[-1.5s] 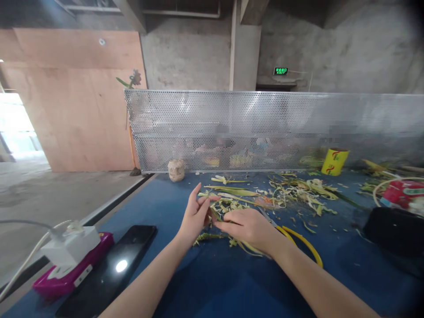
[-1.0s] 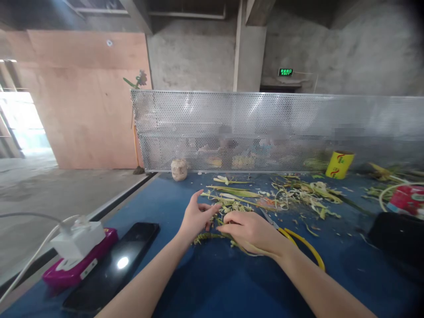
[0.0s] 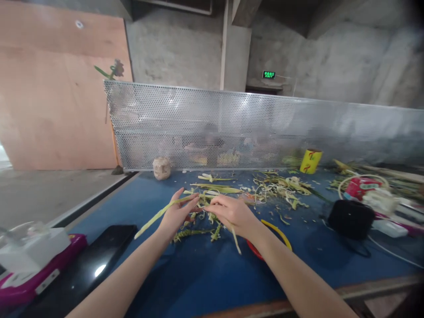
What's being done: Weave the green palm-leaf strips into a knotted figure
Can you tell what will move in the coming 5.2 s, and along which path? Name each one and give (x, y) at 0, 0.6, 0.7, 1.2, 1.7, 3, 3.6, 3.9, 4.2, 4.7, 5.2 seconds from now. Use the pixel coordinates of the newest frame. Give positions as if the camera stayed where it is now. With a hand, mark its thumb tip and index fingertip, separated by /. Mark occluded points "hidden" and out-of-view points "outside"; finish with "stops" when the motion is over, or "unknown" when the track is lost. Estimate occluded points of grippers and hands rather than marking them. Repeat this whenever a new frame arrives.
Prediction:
green palm-leaf strip weaving: (201, 206) (200, 208) (200, 209) (208, 205) (204, 204) (206, 203) (205, 210) (204, 213) (200, 216) (209, 213) (210, 213)
left hand: (200, 199)/(187, 187) (202, 205)/(191, 187) (203, 206)/(193, 187) (208, 210)/(199, 190) (207, 214)/(199, 191) (203, 211)/(194, 191) (204, 211)/(191, 193) (202, 210)/(193, 197) (204, 212)/(194, 196) (213, 224)/(195, 195) (214, 217)/(194, 190)
right hand: (216, 213)/(203, 211) (206, 215)/(200, 213) (208, 210)/(202, 211) (212, 203)/(214, 206) (221, 195)/(221, 186) (224, 198)/(218, 190) (214, 218)/(203, 217) (215, 220)/(194, 220) (210, 223)/(195, 220) (214, 207)/(212, 209) (215, 207)/(215, 208)

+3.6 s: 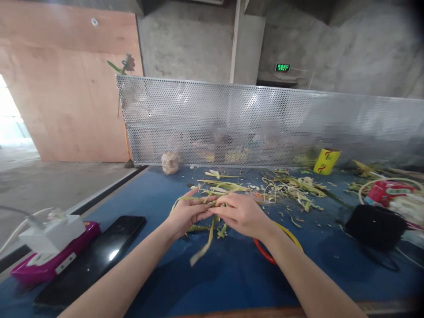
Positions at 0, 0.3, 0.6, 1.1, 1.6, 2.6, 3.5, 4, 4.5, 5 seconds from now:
green palm-leaf strip weaving: (212, 206) (211, 209) (207, 212) (216, 209) (217, 210) (212, 210) (218, 209) (221, 205) (223, 211) (217, 209)
left hand: (211, 207)/(198, 188) (209, 206)/(200, 192) (211, 208)/(201, 192) (220, 220)/(202, 190) (221, 214)/(202, 185) (216, 215)/(204, 194) (225, 224)/(213, 195) (224, 221)/(215, 191) (223, 223)/(220, 199) (221, 217)/(216, 194)
right hand: (221, 215)/(210, 213) (222, 217)/(201, 215) (217, 219)/(201, 216) (222, 203)/(220, 206) (222, 204)/(222, 205) (223, 216)/(210, 208) (221, 205)/(222, 195) (223, 203)/(230, 188) (240, 183)/(243, 178) (222, 210)/(224, 214)

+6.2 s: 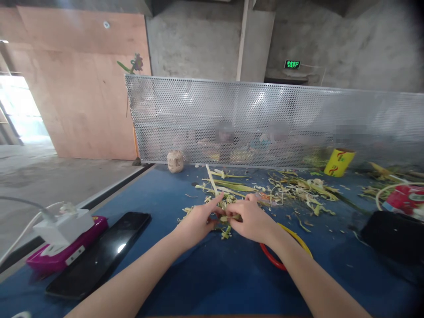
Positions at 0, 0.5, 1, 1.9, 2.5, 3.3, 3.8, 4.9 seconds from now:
green palm-leaf strip weaving: (223, 215) (223, 213) (219, 204) (221, 207) (223, 207) (231, 225) (221, 201) (221, 203)
left hand: (214, 223)/(225, 195) (220, 221)/(220, 191) (218, 209)/(206, 185) (222, 211)/(192, 173) (224, 215)/(197, 175) (225, 239)/(231, 193) (218, 203)/(191, 175) (224, 206)/(201, 174)
right hand: (233, 219)/(234, 224) (228, 213)/(230, 218) (224, 206)/(228, 196) (221, 208)/(220, 204) (225, 200)/(225, 197) (251, 178)/(252, 178) (227, 202)/(221, 195) (227, 203)/(220, 201)

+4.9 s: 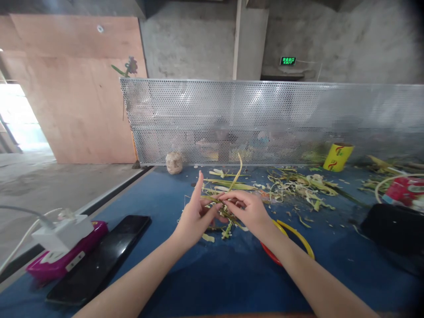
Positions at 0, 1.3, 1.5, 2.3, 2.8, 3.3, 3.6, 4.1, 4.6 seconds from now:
left hand: (222, 206)/(199, 174) (217, 198)/(199, 177) (221, 202)/(204, 178) (212, 193)/(187, 177) (213, 195)/(188, 173) (225, 210)/(199, 178) (224, 212)/(203, 177) (225, 216)/(207, 177) (224, 206)/(194, 172)
right hand: (226, 203)/(219, 201) (228, 209)/(229, 195) (223, 214)/(222, 204) (216, 210)/(213, 210) (216, 210)/(218, 214) (226, 196)/(224, 200) (225, 198)/(225, 200) (229, 193)/(228, 197) (222, 198)/(225, 215)

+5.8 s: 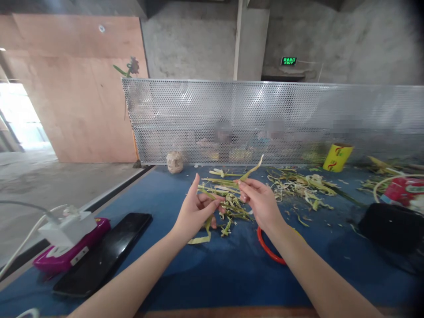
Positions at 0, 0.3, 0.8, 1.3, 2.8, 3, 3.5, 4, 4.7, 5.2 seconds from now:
green palm-leaf strip weaving: (219, 203) (219, 203) (219, 202) (213, 205) (214, 198) (214, 196) (214, 199) (215, 199) (225, 198) (223, 203)
left hand: (223, 202)/(195, 176) (220, 201)/(193, 176) (218, 202)/(194, 175) (219, 204)/(197, 178) (213, 197)/(191, 171) (213, 197)/(192, 171) (209, 190)/(194, 176) (214, 196)/(189, 174) (218, 204)/(200, 177) (215, 203)/(201, 173)
right hand: (239, 183)/(238, 184) (241, 182)/(239, 183) (233, 191)/(234, 196) unknown

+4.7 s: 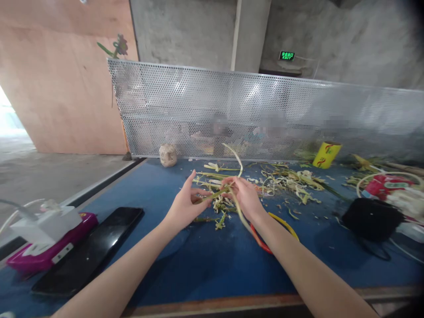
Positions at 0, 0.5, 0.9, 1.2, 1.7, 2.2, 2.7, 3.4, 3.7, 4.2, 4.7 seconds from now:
green palm-leaf strip weaving: (220, 193) (217, 198) (220, 210) (219, 210) (216, 214) (210, 203) (218, 204) (216, 197) (215, 197) (215, 199) (218, 195)
left hand: (212, 199)/(194, 171) (210, 198)/(196, 167) (213, 209)/(217, 177) (209, 209)/(219, 180) (211, 210)/(219, 182) (204, 202)/(205, 176) (213, 207)/(212, 179) (214, 198)/(203, 172) (214, 198)/(204, 172) (214, 201)/(203, 171) (211, 192)/(198, 169)
right hand: (232, 176)/(227, 182) (222, 182)/(211, 183) (222, 183)/(209, 187) (220, 186)/(209, 192) (216, 195)/(211, 206) (222, 196)/(216, 197) (222, 186)/(221, 192) (221, 200)/(222, 204) (221, 202)/(224, 206) (221, 205)/(227, 209) (223, 197)/(226, 202)

